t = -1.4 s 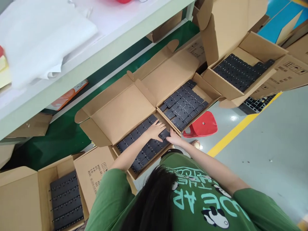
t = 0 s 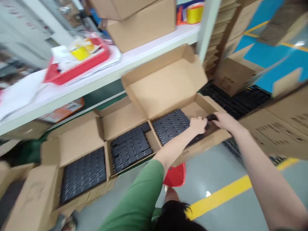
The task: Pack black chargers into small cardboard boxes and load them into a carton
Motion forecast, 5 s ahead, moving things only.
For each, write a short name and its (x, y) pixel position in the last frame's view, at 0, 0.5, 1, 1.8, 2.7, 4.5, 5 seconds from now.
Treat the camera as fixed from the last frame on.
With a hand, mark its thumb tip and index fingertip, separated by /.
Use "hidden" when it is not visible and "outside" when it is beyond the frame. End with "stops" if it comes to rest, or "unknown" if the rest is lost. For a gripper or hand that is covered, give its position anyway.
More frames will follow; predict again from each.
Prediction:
black charger: hidden (117, 176) (89, 175) (93, 184) (99, 173) hidden hidden
black charger: (212, 118) (153, 137) (106, 152) hidden hidden hidden hidden
black charger: hidden hidden hidden hidden hidden (99, 180) (110, 178)
black charger: hidden hidden hidden hidden hidden (129, 165) (109, 176)
left hand: (207, 130)/(205, 120) (119, 179)/(119, 166) (92, 179)/(91, 171) (91, 196)/(97, 179) (94, 174)/(99, 169) (99, 182)/(100, 176) (112, 183)/(113, 174)

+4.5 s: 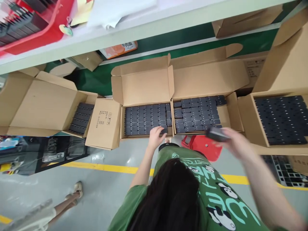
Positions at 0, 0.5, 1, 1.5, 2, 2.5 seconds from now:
black charger: (218, 134) (171, 132) (172, 130) hidden hidden hidden
left hand: (165, 133)/(164, 128) (169, 138)/(170, 131) (171, 135)/(171, 127) (169, 131)/(168, 128) (170, 132)/(169, 130) (127, 124)/(126, 124)
right hand: (227, 132)/(220, 134) (169, 133)/(171, 136) (173, 130)/(175, 129) (167, 122)/(162, 117) (169, 123)/(164, 123) (171, 132)/(166, 122)

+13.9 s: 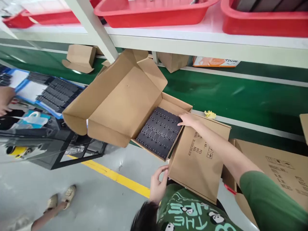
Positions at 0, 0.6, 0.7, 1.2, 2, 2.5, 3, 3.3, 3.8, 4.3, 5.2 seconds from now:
black charger: (180, 120) (183, 124) (185, 125) (185, 128) (186, 132) (200, 152) (201, 148) stops
black charger: hidden (174, 115) (174, 115) (174, 115) (174, 115) (175, 120) (194, 135) (193, 144) (188, 150) (192, 147) (194, 142)
black charger: hidden (169, 118) (169, 118) (169, 118) (169, 118) (169, 118) (169, 118) (169, 118) (169, 118) (176, 116) (209, 147)
left hand: (167, 169)/(169, 167) (177, 132)/(172, 117) (182, 135)/(177, 116) (181, 137)/(185, 123) (183, 141)/(179, 118) (176, 123)/(180, 118) (194, 138)/(201, 124) (197, 163)/(197, 129) (173, 120)/(172, 110) (178, 120)/(181, 114) (173, 120)/(172, 110)
right hand: (178, 124)/(179, 118) (187, 130)/(189, 113) (189, 135)/(192, 116) (180, 137)/(185, 113) (189, 141)/(194, 123) (198, 157)/(202, 147) (192, 145)/(198, 128) (191, 159)/(194, 137) (185, 156)/(189, 145) (186, 148)/(194, 133) (202, 154)/(211, 141)

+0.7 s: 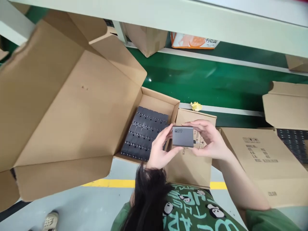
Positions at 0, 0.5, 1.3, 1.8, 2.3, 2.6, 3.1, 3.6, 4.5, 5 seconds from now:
black charger: (183, 136) (185, 143) (188, 148) (194, 149) (198, 150) stops
black charger: (164, 118) (164, 118) (164, 118) (164, 119) (193, 144) (198, 162) (186, 155) (189, 151) (196, 152) (196, 152)
black charger: (156, 116) (156, 116) (156, 116) (156, 116) (156, 116) (156, 116) (156, 116) (164, 115) (210, 153) (204, 152)
black charger: (149, 113) (149, 113) (149, 113) (149, 113) (149, 113) (149, 113) hidden hidden (156, 116) (152, 115)
left hand: (181, 148)/(171, 124) (183, 157)/(182, 131) (187, 161)/(176, 130) (165, 122)/(168, 116) (196, 150)/(201, 133) (209, 189)/(204, 147) (163, 123)/(160, 111) (168, 121)/(170, 113) (163, 124)/(161, 112) (154, 120)/(157, 112)
right hand: (189, 147)/(191, 124) (182, 157)/(186, 127) (195, 162)/(195, 135) (193, 155)/(195, 144) (192, 155)/(196, 133) (200, 181)/(196, 149) (184, 163)/(186, 150) (184, 154)/(190, 136) (206, 166)/(211, 146) (201, 157)/(201, 146)

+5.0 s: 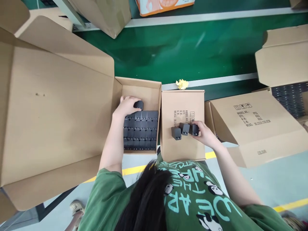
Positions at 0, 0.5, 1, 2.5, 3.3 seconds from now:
black charger: (185, 129) hidden hidden (182, 132) (176, 123)
black charger: (177, 133) (177, 133) hidden (179, 131) (172, 122)
black charger: (194, 130) (191, 133) hidden (188, 132) (182, 123)
black charger: (139, 105) (169, 125) (178, 144) (181, 130) (175, 120)
left hand: (141, 109)/(142, 101) (171, 132)/(170, 117) (180, 160)/(166, 128) (180, 137)/(179, 125) (171, 126)/(175, 116)
right hand: (192, 134)/(192, 124) (181, 144)/(181, 118) (182, 156)/(182, 129) (184, 137)/(180, 124) (179, 126)/(173, 115)

